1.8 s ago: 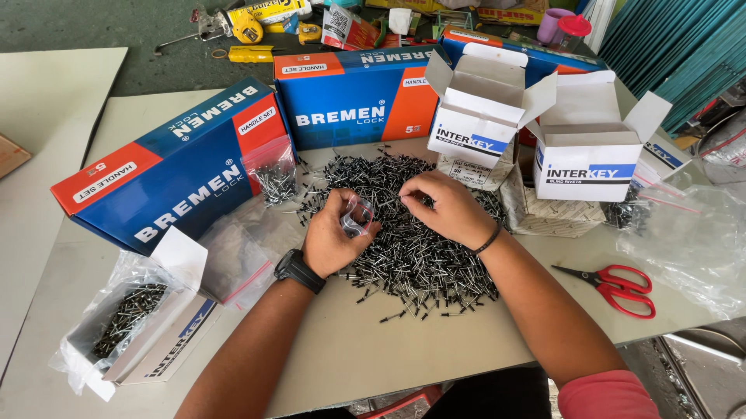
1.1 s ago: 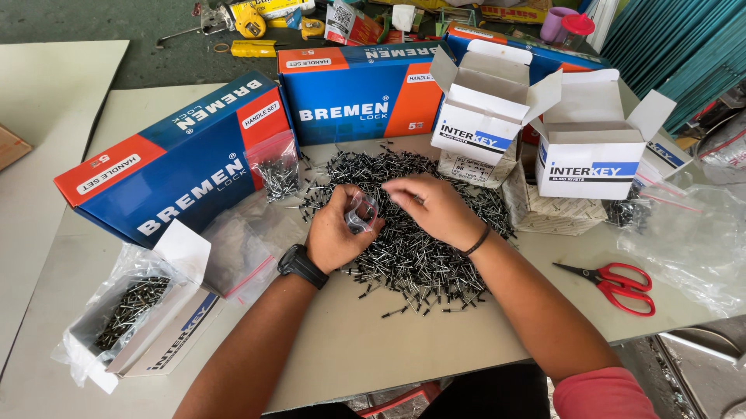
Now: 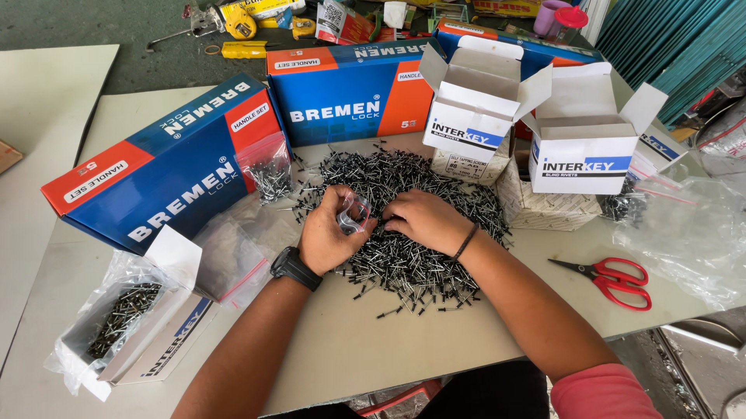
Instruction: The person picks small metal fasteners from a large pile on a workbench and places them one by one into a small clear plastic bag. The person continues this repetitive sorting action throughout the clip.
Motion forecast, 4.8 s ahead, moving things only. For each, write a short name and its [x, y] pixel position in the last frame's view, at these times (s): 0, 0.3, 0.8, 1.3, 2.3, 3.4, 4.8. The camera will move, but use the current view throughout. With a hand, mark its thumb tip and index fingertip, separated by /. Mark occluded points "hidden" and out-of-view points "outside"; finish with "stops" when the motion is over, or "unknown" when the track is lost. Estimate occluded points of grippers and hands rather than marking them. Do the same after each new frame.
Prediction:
right hand: [386, 223]/[387, 219] [394, 203]/[391, 201] [392, 200]/[387, 197] [390, 187]/[388, 187] [404, 192]/[403, 193] [376, 193]/[372, 192] [401, 181]/[400, 176]

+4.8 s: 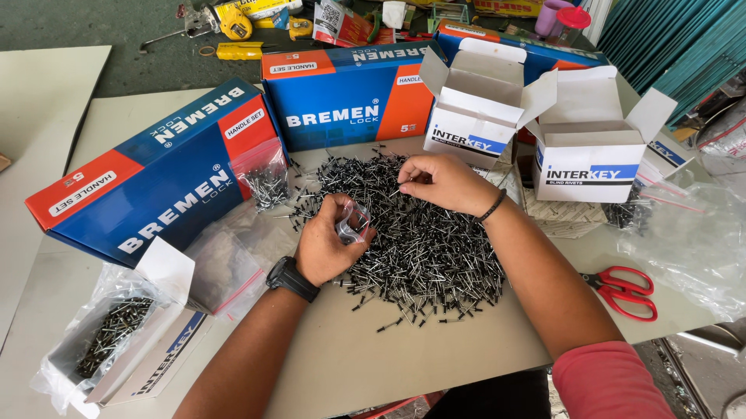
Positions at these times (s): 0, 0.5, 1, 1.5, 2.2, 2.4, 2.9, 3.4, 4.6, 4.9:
black and silver blind rivet: [395, 192] [355, 221] hidden hidden hidden hidden hidden hidden hidden hidden
right hand: [401, 188]/[400, 182] [369, 208]/[359, 199] [398, 200]/[398, 198] [400, 192]/[398, 187] [384, 206]/[383, 189] [395, 199]/[391, 198] [407, 187]/[400, 180] [408, 211]/[404, 212] [390, 213]/[395, 213] [400, 212]/[403, 213]

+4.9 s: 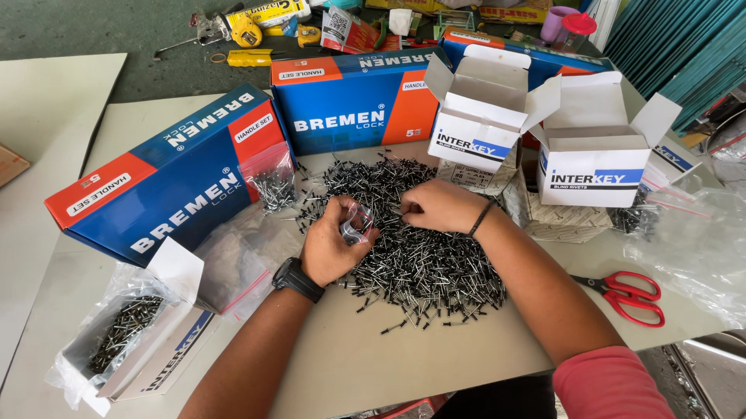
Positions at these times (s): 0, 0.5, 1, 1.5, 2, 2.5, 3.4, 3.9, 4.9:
black and silver blind rivet: hidden [398, 196] [352, 217] hidden hidden hidden hidden hidden hidden
right hand: [404, 216]/[407, 217] [410, 196]/[407, 196] [366, 206]/[360, 202] [396, 214]/[396, 214] [411, 201]/[409, 204] [391, 190]/[384, 192] [417, 206]/[416, 206] [421, 200]/[416, 199] [417, 197]/[410, 195]

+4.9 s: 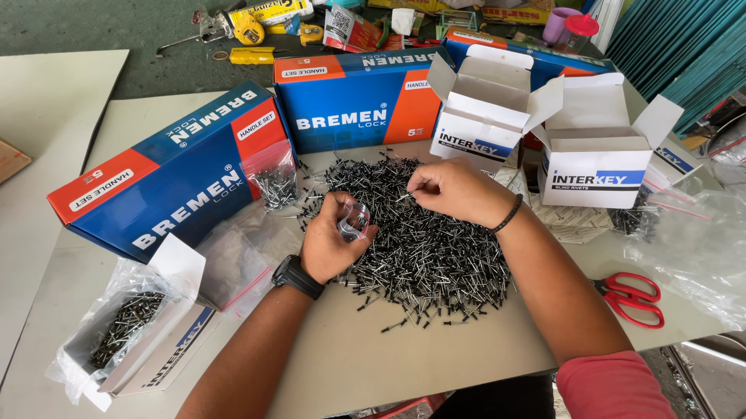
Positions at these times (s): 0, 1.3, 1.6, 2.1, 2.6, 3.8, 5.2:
black and silver blind rivet: [406, 197] [406, 178] [348, 221] hidden hidden hidden hidden
right hand: [418, 196]/[411, 194] [421, 172]/[415, 174] [375, 208]/[363, 205] [404, 222]/[408, 220] [409, 201]/[405, 200] [409, 202]/[407, 204] [406, 194]/[403, 196]

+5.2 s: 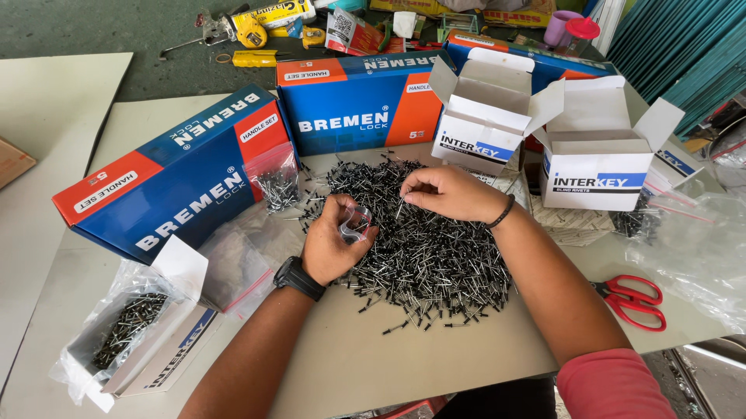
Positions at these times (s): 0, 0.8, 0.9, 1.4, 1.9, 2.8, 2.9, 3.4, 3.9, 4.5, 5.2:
right hand: [407, 196]/[405, 198] [394, 188]/[383, 174] [413, 188]/[407, 177] [418, 228]/[414, 214] [420, 206]/[415, 204] [391, 201]/[377, 192] [382, 208]/[368, 200] [392, 193]/[382, 185] [405, 204]/[402, 206] [377, 201]/[366, 188] [414, 206]/[415, 205]

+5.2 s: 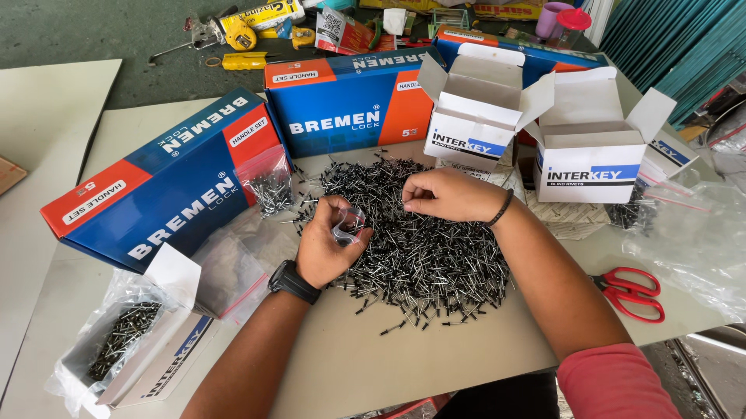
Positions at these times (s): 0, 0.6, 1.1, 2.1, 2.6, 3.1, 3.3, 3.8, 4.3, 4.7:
left hand: [372, 230]/[349, 209] [369, 234]/[349, 208] [371, 230]/[348, 208] [372, 229]/[347, 207] [366, 227]/[342, 204] [372, 228]/[340, 196] [376, 230]/[341, 196] [370, 229]/[335, 193] stops
right hand: [407, 205]/[408, 204] [359, 222]/[346, 220] [405, 224]/[407, 223] [365, 205]/[357, 202] [393, 216]/[394, 219] [384, 182]/[381, 174] [368, 192]/[364, 158] [383, 199]/[375, 187] [396, 213]/[392, 212] [395, 206]/[388, 203]

